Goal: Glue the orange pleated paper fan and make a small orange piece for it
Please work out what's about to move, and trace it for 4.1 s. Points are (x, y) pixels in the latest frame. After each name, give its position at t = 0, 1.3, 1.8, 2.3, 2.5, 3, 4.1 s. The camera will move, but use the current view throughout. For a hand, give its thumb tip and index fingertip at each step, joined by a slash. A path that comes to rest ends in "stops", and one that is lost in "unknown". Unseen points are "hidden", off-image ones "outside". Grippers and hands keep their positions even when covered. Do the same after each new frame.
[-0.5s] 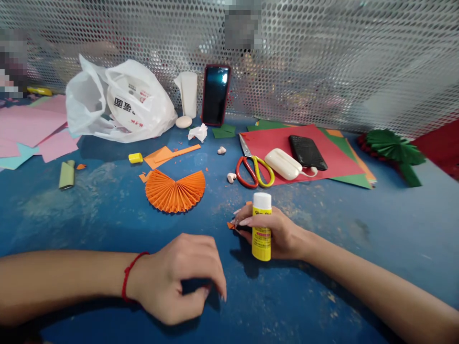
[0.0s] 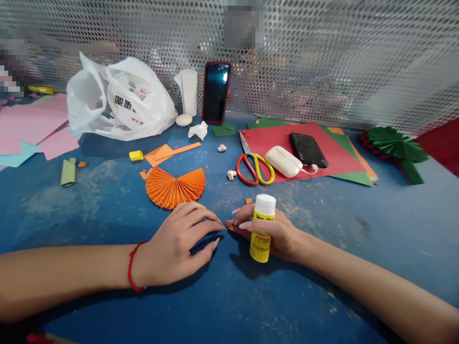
yellow glue stick: (263, 228) (255, 244) (239, 261) (250, 254) (248, 248) (264, 230) (230, 234)
small orange paper piece: (229, 225) hidden hidden (221, 250) (220, 249) (223, 244) hidden
left hand: (214, 243)/(225, 231) (221, 250)/(211, 253) (218, 252)/(207, 257) (215, 246)/(215, 250) (212, 250)/(212, 252) (216, 251)/(214, 247) (214, 261)/(213, 255)
right hand: (240, 232)/(234, 226) (228, 252)/(230, 236) (226, 253)/(216, 258) (229, 249)/(224, 246) (228, 246)/(224, 241) (235, 236)/(240, 212) (215, 249)/(221, 239)

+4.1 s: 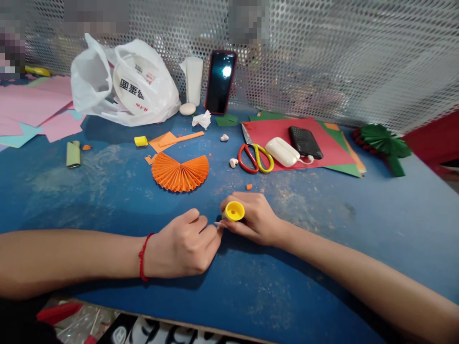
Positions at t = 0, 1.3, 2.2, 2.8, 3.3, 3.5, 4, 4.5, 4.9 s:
yellow glue stick: (233, 212) (235, 219) (262, 246) (255, 252) (268, 237) (257, 236) (261, 218) (272, 188) (267, 197)
small orange paper piece: hidden hidden (224, 225) (223, 223) (224, 223) (223, 228) (225, 224) (221, 209) (224, 225)
left hand: (218, 236)/(217, 231) (218, 239)/(210, 241) (225, 231)/(226, 233) (226, 229)/(219, 240) (225, 228)/(224, 241) (224, 229)/(219, 242) (225, 230)/(226, 241) (218, 208)/(225, 196) (222, 224)/(220, 212)
right hand: (220, 224)/(225, 218) (222, 231)/(225, 223) (235, 266)/(232, 226) (224, 255)/(229, 227) (247, 258)/(236, 220) (237, 260)/(230, 224) (242, 234)/(234, 214) (264, 193)/(249, 193) (255, 207)/(243, 201)

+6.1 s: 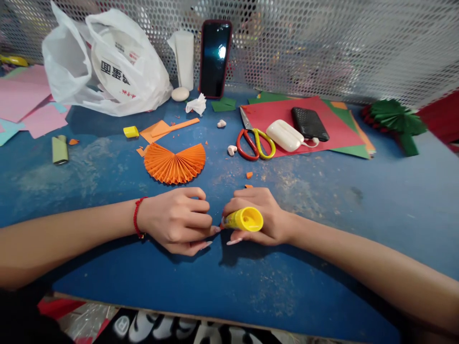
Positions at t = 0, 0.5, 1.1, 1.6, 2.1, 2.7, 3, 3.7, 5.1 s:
yellow glue stick: (244, 220) (238, 225) (237, 228) (258, 200) (263, 199) (274, 190) (272, 193) (260, 199) (255, 204)
orange pleated paper fan: (175, 164) (175, 164) (175, 164) (175, 164) (175, 164) (175, 164) (175, 164) (179, 167) (189, 218)
small orange paper piece: (222, 226) hidden hidden (222, 226) (224, 226) (225, 210) (223, 206) (216, 204) (216, 200)
left hand: (208, 242)/(215, 236) (209, 241)/(207, 236) (208, 241)/(196, 239) (216, 231)/(204, 233) (221, 232)/(206, 237) (220, 208)/(219, 207) (218, 208)/(219, 207) (188, 155)/(192, 150) (209, 200)/(216, 198)
right hand: (229, 243)/(225, 223) (224, 239)/(226, 226) (223, 244)/(227, 230) (238, 212)/(231, 200) (244, 209)/(235, 187) (235, 213)/(257, 186) (232, 210)/(252, 187) (229, 205)/(241, 190) (234, 202)/(228, 198)

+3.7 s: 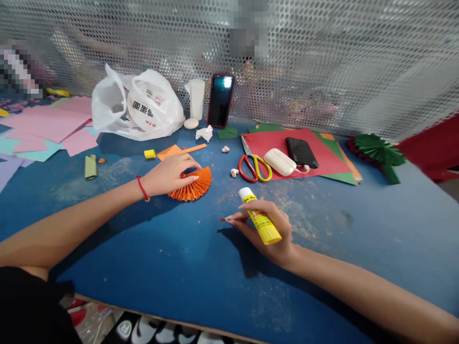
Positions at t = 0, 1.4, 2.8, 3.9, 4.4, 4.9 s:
orange pleated paper fan: (191, 185) (199, 230) (201, 227) (200, 231) stops
left hand: (199, 176)/(202, 171) (217, 216)/(222, 214) (214, 211)/(219, 216) (213, 217)/(218, 217) (215, 217)/(218, 216) unknown
right hand: (233, 221)/(244, 209) (237, 218)/(233, 215) (240, 219)/(240, 206) (239, 218)/(236, 210) stops

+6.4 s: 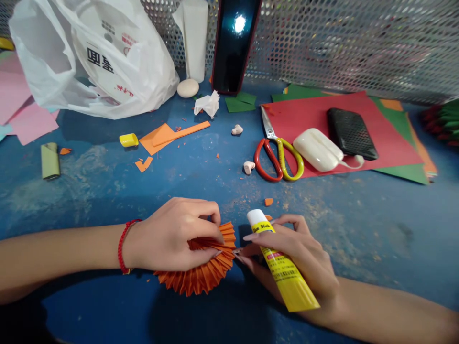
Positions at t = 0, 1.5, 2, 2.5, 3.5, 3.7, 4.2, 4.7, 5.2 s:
yellow glue stick: (282, 262) (285, 281) (305, 275) (310, 249) (316, 210) (315, 211) (287, 243) (300, 250) (293, 261)
orange pleated paper fan: (196, 266) (203, 281) (210, 260) (204, 245) (203, 215) (201, 215) (193, 209) stops
small orange paper piece: hidden (272, 222) hidden hidden (271, 221) (270, 222) (248, 247) stops
left hand: (218, 246)/(222, 246) (226, 257)/(231, 261) (228, 304)/(264, 304) (218, 300)/(252, 300) (211, 255)/(234, 249) (212, 254)/(233, 248) (210, 256)/(235, 239) (226, 290)/(243, 255) (225, 283)/(244, 253)
right hand: (248, 248)/(249, 241) (247, 257)/(244, 255) (263, 254)/(271, 255) unknown

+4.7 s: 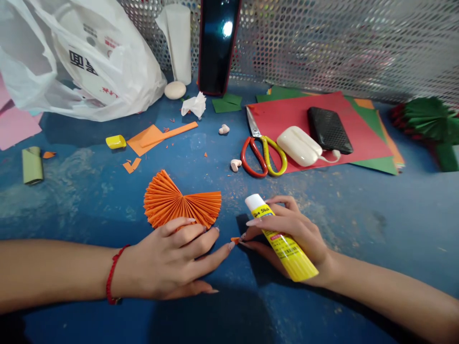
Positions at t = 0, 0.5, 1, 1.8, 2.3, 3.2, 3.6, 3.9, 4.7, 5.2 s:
yellow glue stick: (281, 239) (276, 251) (268, 252) (255, 253) (256, 253) (251, 256) stops
left hand: (215, 285)/(230, 249) (214, 278)/(231, 247) (212, 282)/(232, 246) (212, 281)/(229, 247) (211, 277)/(228, 248) stops
right hand: (250, 238)/(250, 226) (251, 244)/(245, 238) unknown

